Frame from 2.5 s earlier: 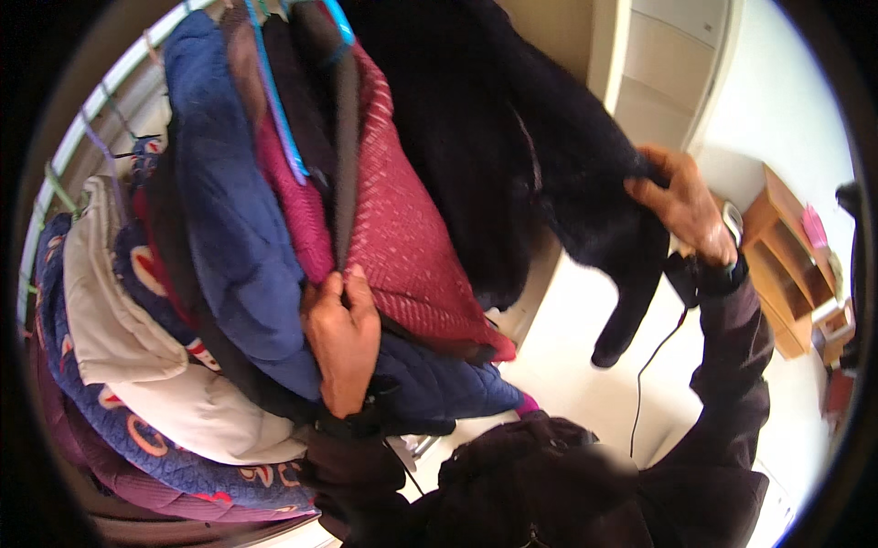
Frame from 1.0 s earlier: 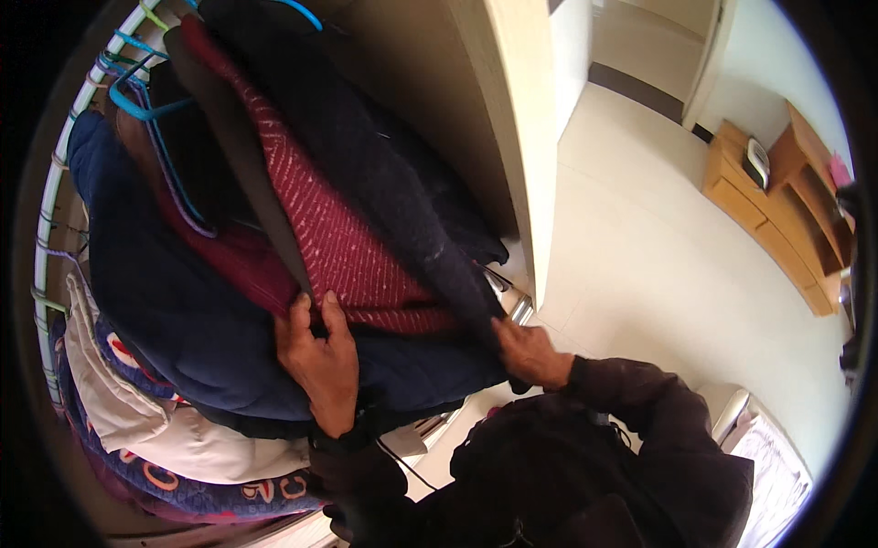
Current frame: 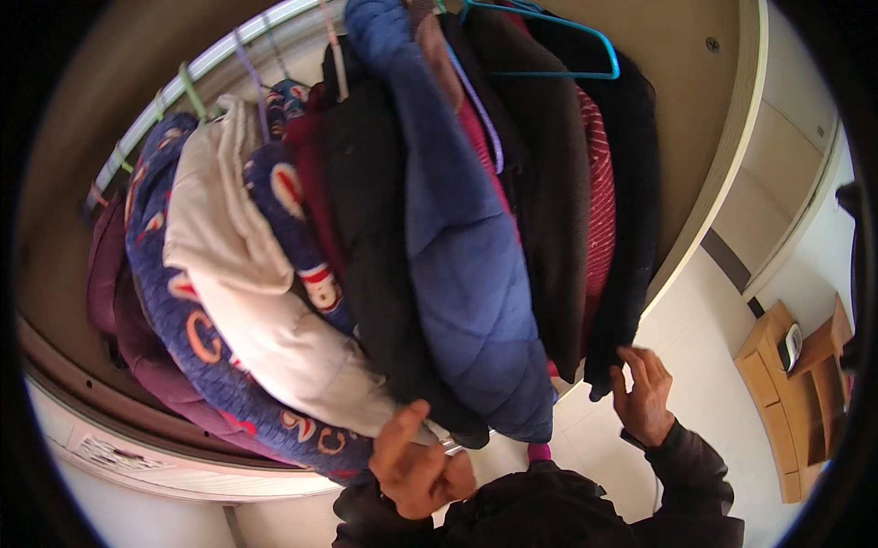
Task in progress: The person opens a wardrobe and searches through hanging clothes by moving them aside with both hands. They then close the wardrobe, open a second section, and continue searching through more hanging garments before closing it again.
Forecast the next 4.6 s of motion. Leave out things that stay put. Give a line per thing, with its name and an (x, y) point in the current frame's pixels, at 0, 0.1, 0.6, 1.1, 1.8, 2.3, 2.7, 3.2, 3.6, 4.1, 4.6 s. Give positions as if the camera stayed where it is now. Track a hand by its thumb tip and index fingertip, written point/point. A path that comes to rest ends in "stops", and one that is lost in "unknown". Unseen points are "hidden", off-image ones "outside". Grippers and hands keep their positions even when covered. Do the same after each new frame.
pink sliding wardrobe door: (151, 459) (151, 459) (151, 459) (131, 446) (143, 459) (137, 441) (148, 431) (150, 421) (151, 405) (154, 396) (154, 396)
black fleece jacket: (631, 205) (596, 188) (596, 188) (596, 188) (596, 188) (596, 188) (596, 188) (596, 188) (596, 188) (335, 349) (255, 390)
blue quilted jacket: (466, 247) (466, 247) (469, 155) (313, 354) (313, 354) (313, 354) (248, 353) (214, 350) (267, 436) hidden hidden
cream white garment: (261, 281) (261, 281) (261, 281) (261, 281) (330, 269) (190, 320) (159, 332) hidden hidden hidden hidden
blue monkey-print pajama top: (199, 329) (199, 329) (199, 329) (199, 329) (268, 330) (176, 379) (281, 457) hidden hidden hidden hidden
left hand: (455, 452)/(439, 441) (412, 455)/(388, 443) (285, 488)/(264, 486) (248, 453)/(207, 461) (251, 459)/(215, 467) (275, 466)/(233, 468) (276, 479)/(231, 468) (289, 490)/(233, 469) (283, 493)/(232, 468) stops
right hand: (616, 376)/(622, 361) (573, 390)/(591, 355) (503, 252)/(474, 218) (408, 412)/(371, 404) (308, 378)/(291, 372) (319, 477)/(294, 468) (330, 438)/(316, 389) (282, 417)/(266, 388) (358, 478)/(348, 459) (387, 451)/(387, 441) (397, 487)/(407, 465)

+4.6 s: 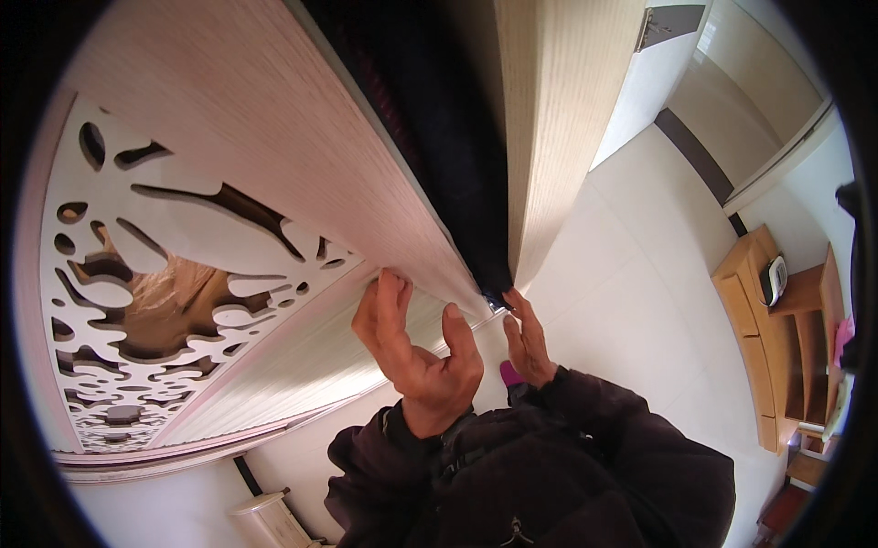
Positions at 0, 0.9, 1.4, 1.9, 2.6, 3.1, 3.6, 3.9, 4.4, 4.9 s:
pink sliding wardrobe door: (185, 281) (324, 264) stops
pink sliding wardrobe door: hidden (213, 503) (213, 503) (213, 503) (213, 503) (213, 503) (213, 503) (213, 503) (136, 421) (129, 415)
left hand: (446, 310)/(390, 273) (378, 409)/(369, 406) (261, 485)/(260, 479) (234, 533)/(233, 529) (244, 505)/(242, 506) (238, 527)/(236, 526) (270, 514)/(271, 513) (256, 507)/(260, 509) (222, 495)/(230, 500) (212, 494)/(218, 499)
right hand: (503, 319)/(508, 292) (350, 494)/(332, 485) outside outside outside outside outside/(237, 547) (188, 478)/(188, 476) (167, 452)/(162, 444) (161, 448)/(154, 446)

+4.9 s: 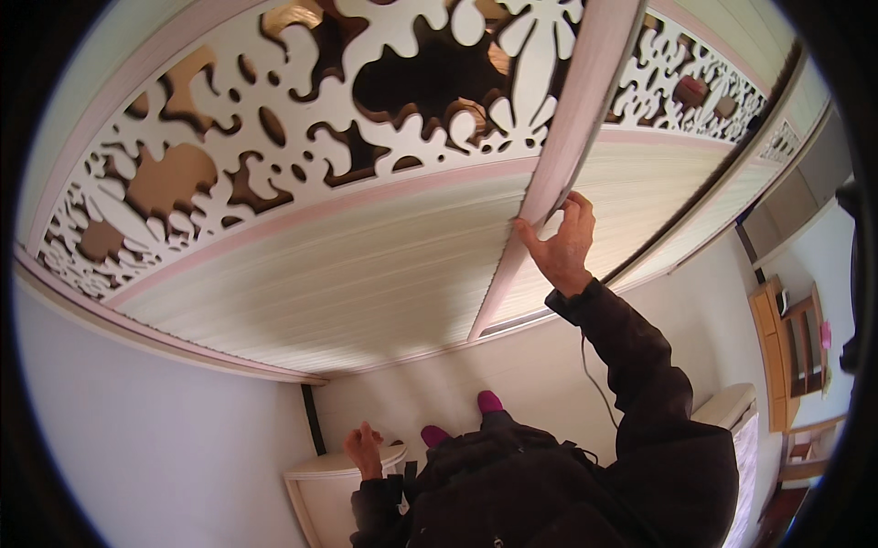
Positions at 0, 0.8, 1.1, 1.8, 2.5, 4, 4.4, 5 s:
pink sliding wardrobe door: (329, 164) (333, 192) (337, 181) (364, 156) (389, 152) (169, 248) stops
checkered padded jacket: hidden hidden hidden hidden (170, 231) (152, 192) (123, 182) (124, 176)
mauve quilted jacket: hidden hidden hidden hidden hidden (129, 196) (121, 212) (104, 235)
dusty red puffer jacket: hidden hidden (206, 361) (206, 361) (206, 361) (206, 361) (113, 218) (107, 213)
red and black garment: hidden hidden hidden hidden (189, 214) (183, 228) (186, 282) (197, 352)
dark navy jacket: hidden hidden hidden hidden hidden (140, 184) (140, 184) (169, 200)
left hand: (363, 422)/(373, 433) (333, 400)/(344, 411) (288, 400)/(299, 407) (239, 395)/(231, 391) (229, 334)/(218, 327) (155, 289)/(130, 264) (140, 276)/(117, 250) (125, 266)/(112, 248)
right hand: (517, 223)/(559, 197) (537, 216)/(567, 193) (559, 208)/(581, 186) (590, 195)/(614, 184) (627, 206)/(647, 197) (152, 267)/(145, 240) (146, 304)/(141, 277) (196, 264)/(212, 255)

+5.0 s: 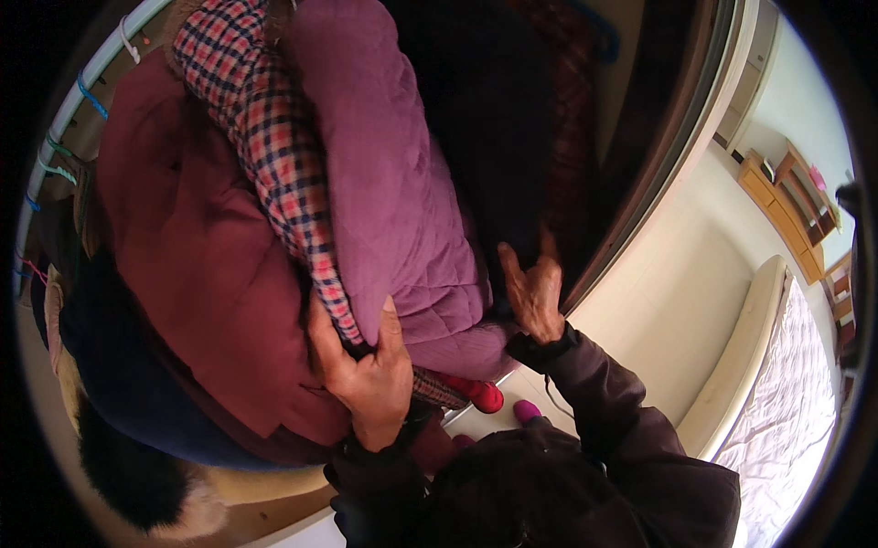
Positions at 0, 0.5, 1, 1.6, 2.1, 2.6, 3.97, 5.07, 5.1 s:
checkered padded jacket: (274, 151) (262, 137) (205, 50) (220, 84) (281, 152) (318, 161) (254, 165) stops
mauve quilted jacket: (391, 192) (391, 184) (354, 185) (369, 172) (400, 198) (520, 139) (353, 226) stops
dusty red puffer jacket: (206, 260) (210, 253) (187, 271) (194, 281) (209, 270) (283, 235) (368, 223) (306, 168) (305, 172)
dark navy jacket: (487, 137) (460, 137) (429, 146) (447, 120) (494, 148) hidden hidden hidden hidden
blue fleece jacket: (137, 384) (137, 384) (137, 384) (137, 384) (137, 384) (137, 384) (182, 359) (233, 316) (233, 316)
yellow coat with fur collar: (171, 486) (171, 486) (171, 486) (171, 486) (171, 486) (171, 486) (171, 486) (129, 450) (127, 452)
left hand: (378, 301)/(321, 279) (384, 299)/(323, 277) (362, 307)/(302, 291) (370, 316)/(312, 301) (382, 307)/(326, 288) (485, 350)/(413, 299) (223, 404)/(185, 400) (216, 463)/(168, 475) (225, 457)/(170, 471)
right hand: (504, 245)/(531, 218) (470, 284)/(474, 226) (444, 285)/(443, 240) (475, 284)/(480, 248) (520, 236)/(508, 242) (551, 286)/(559, 251) (435, 238)/(408, 223) (313, 311)/(272, 301) (311, 315)/(269, 303)

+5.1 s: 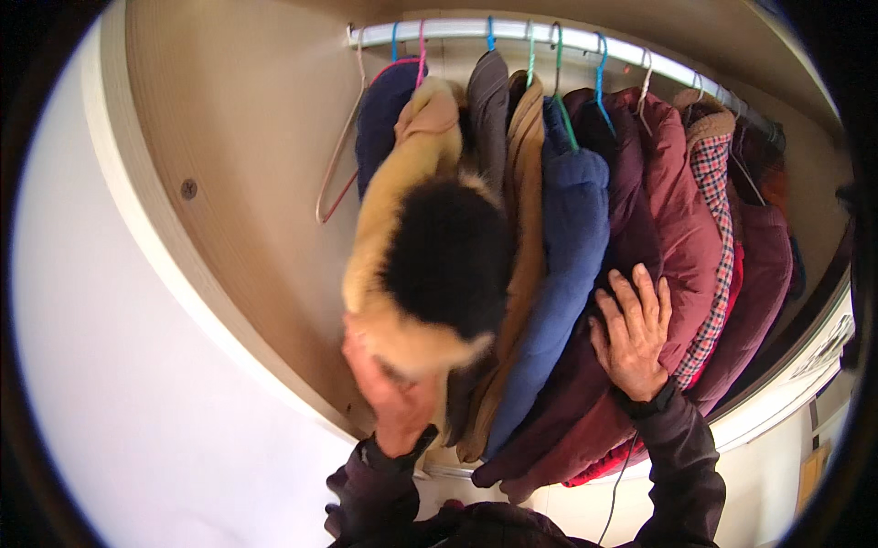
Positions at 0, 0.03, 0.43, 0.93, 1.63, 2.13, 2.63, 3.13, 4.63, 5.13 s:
dusty red puffer jacket: (686, 247) (686, 249) (684, 302) (684, 302) (684, 302) (684, 302) (684, 302) (684, 302) (505, 312) (505, 292)
blue fleece jacket: (565, 274) (565, 274) (565, 274) (565, 274) (619, 251) (639, 237) (586, 334) (535, 404) (473, 282) (473, 282)
yellow coat with fur collar: (418, 267) (427, 267) (457, 279) (451, 259) (405, 312) (484, 306) (499, 314) (487, 342) (349, 249) (349, 249)
left hand: (426, 350)/(355, 315) (444, 352)/(374, 316) (509, 365)/(489, 336) (450, 363)/(416, 333) (380, 355)/(361, 340) (460, 394)/(448, 366) (514, 403)/(489, 366) (448, 387)/(395, 357) (501, 370)/(489, 353) (490, 359)/(478, 351)
right hand: (604, 318)/(605, 291) (602, 319)/(604, 291) (578, 349)/(621, 295) (514, 333)/(498, 316) (569, 280)/(561, 270) (566, 298)/(561, 283) (585, 320)/(582, 304) (571, 338)/(568, 320) outside outside

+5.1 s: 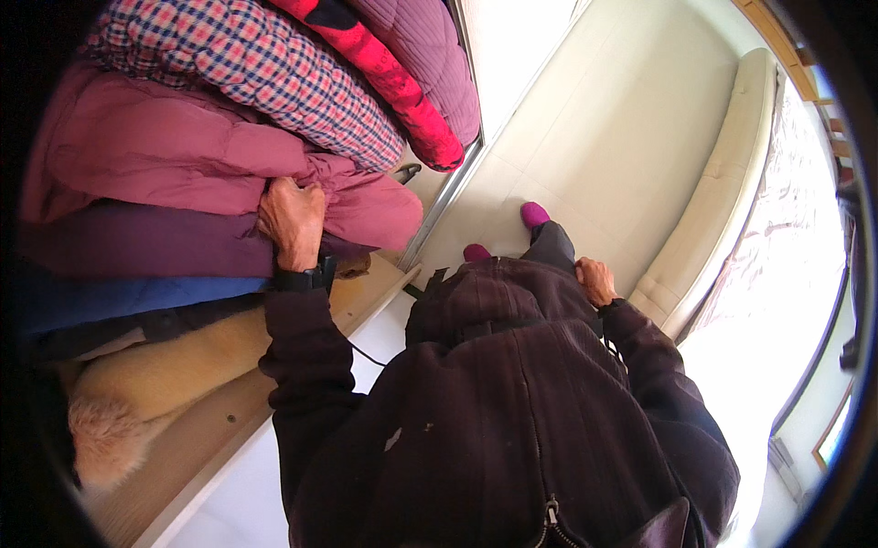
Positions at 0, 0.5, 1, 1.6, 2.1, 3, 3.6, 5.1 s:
pink sliding wardrobe door: (514, 48) (514, 48) (514, 48) (514, 48) (514, 48) (514, 48) (514, 48) outside
checkered padded jacket: (261, 75) (261, 75) (188, 35) (131, 34) hidden hidden hidden hidden
mauve quilted jacket: (432, 55) (432, 55) (432, 55) outside outside hidden hidden outside
dusty red puffer jacket: (206, 158) (173, 148) (173, 148) (104, 149) (64, 144) hidden hidden (68, 111)
red and black garment: (384, 75) (384, 75) (384, 75) (236, 3) outside hidden hidden hidden
left hand: (313, 183)/(296, 198) (397, 160)/(398, 158) (311, 111)/(291, 87) (342, 105)/(290, 90) (317, 112)/(280, 98) (391, 70)/(338, 59) (209, 222)/(174, 244) (334, 74)/(270, 92)
right hand: (578, 268)/(578, 268) (565, 279)/(564, 277) (564, 268)/(565, 264) (365, 92)/(398, 20) (335, 156)/(324, 89) (290, 15)/outside (290, 42)/outside outside

